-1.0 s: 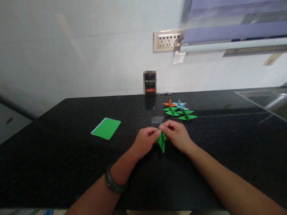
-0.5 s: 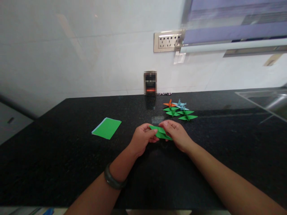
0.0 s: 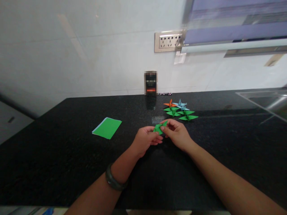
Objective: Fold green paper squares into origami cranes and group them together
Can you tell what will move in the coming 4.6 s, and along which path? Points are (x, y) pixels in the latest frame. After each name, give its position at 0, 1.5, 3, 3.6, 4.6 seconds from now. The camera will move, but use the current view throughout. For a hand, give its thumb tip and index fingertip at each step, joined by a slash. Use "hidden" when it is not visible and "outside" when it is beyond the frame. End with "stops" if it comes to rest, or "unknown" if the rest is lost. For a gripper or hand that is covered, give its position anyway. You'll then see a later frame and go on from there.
left hand: (160, 133)/(160, 131) (161, 131)/(161, 132) (156, 126)/(155, 126) (158, 128)/(156, 126) (156, 126)/(158, 130)
right hand: (160, 127)/(160, 125) (158, 127)/(162, 129) (160, 129)/(161, 133) (160, 128)/(161, 126) (159, 130)/(158, 133)

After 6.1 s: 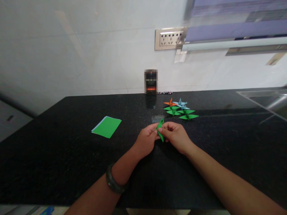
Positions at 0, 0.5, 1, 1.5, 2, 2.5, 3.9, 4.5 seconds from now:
left hand: (159, 130)/(165, 124) (159, 130)/(164, 123) (160, 130)/(165, 123) (160, 130)/(164, 125) (159, 129)/(162, 124) (156, 126)/(157, 129) (158, 127)/(158, 133) (159, 128)/(159, 134)
right hand: (158, 130)/(161, 132) (158, 129)/(161, 134) (158, 129)/(158, 132) (159, 129)/(158, 133) (160, 127)/(160, 127) (160, 128)/(160, 129) (162, 126)/(160, 129) (164, 126)/(162, 129)

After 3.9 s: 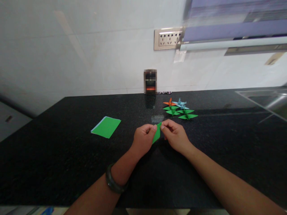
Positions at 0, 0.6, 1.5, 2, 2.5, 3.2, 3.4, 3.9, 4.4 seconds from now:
partly folded green origami paper: (157, 133) (158, 134) (158, 135) (158, 128) (155, 128) (154, 127) (152, 127) (146, 125) (151, 122)
left hand: (157, 127)/(157, 133) (158, 128)/(158, 134) (159, 128)/(158, 133) (156, 127)/(156, 129) (158, 129)/(155, 125) (149, 119)/(151, 126) (148, 118)/(149, 126) (139, 116)/(141, 125) (152, 121)/(154, 125)
right hand: (161, 126)/(159, 129) (163, 126)/(161, 129) (160, 124)/(163, 129) (171, 117)/(164, 122) (155, 132)/(156, 135) (157, 130)/(156, 134) (156, 131)/(157, 135) (159, 126)/(160, 129) (159, 131)/(156, 132)

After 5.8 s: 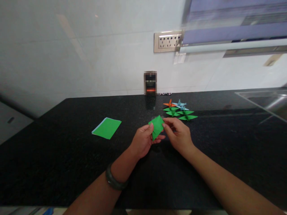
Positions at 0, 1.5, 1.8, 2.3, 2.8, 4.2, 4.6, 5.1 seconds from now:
left hand: (155, 124)/(160, 126) (156, 124)/(159, 127) (159, 127)/(161, 125) (161, 130)/(162, 122) (160, 129)/(160, 124) (154, 122)/(161, 125) stops
right hand: (165, 125)/(162, 121) (164, 125)/(158, 117) (164, 125)/(158, 119) (164, 125)/(163, 123) (161, 129)/(157, 128) (154, 144)/(153, 131) (157, 134)/(154, 133) (155, 140)/(152, 139)

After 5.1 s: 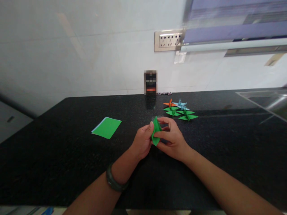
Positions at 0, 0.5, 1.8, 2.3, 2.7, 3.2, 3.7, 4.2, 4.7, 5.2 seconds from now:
partly folded green origami paper: (156, 131) (158, 135) (156, 128) (155, 127) (155, 127) (156, 129) (157, 131) (157, 131) (157, 135) (156, 138)
left hand: (154, 122)/(162, 127) (158, 125)/(161, 134) (155, 125)/(157, 126) (153, 125)/(156, 128) (154, 125)/(156, 133) (156, 126)/(158, 131) (156, 128)/(159, 130) stops
right hand: (155, 140)/(152, 139) (161, 127)/(161, 124) (158, 129)/(162, 137) (159, 128)/(162, 130) (157, 127)/(159, 132) (158, 128)/(161, 135) (155, 129)/(158, 129) (155, 131)/(158, 131) (154, 133)/(157, 134) (155, 135)/(156, 138)

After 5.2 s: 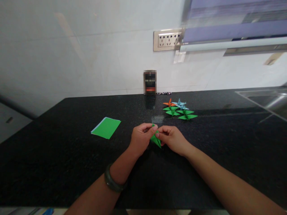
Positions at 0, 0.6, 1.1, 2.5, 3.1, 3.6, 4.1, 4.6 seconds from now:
partly folded green origami paper: (156, 137) (154, 138) (155, 136) (157, 126) (158, 131) (158, 134) (158, 135) (159, 138)
left hand: (157, 127)/(156, 128) (156, 126)/(156, 129) (159, 128)/(157, 134) (158, 128)/(152, 127) (160, 127)/(162, 125) (158, 127)/(160, 133) (158, 128)/(160, 135) (159, 130)/(158, 139)
right hand: (154, 135)/(155, 137) (155, 135)/(156, 139) (155, 132)/(159, 135) (159, 128)/(160, 129) (159, 127)/(159, 130) (159, 127)/(158, 127) (159, 126)/(158, 128) (159, 126)/(159, 130)

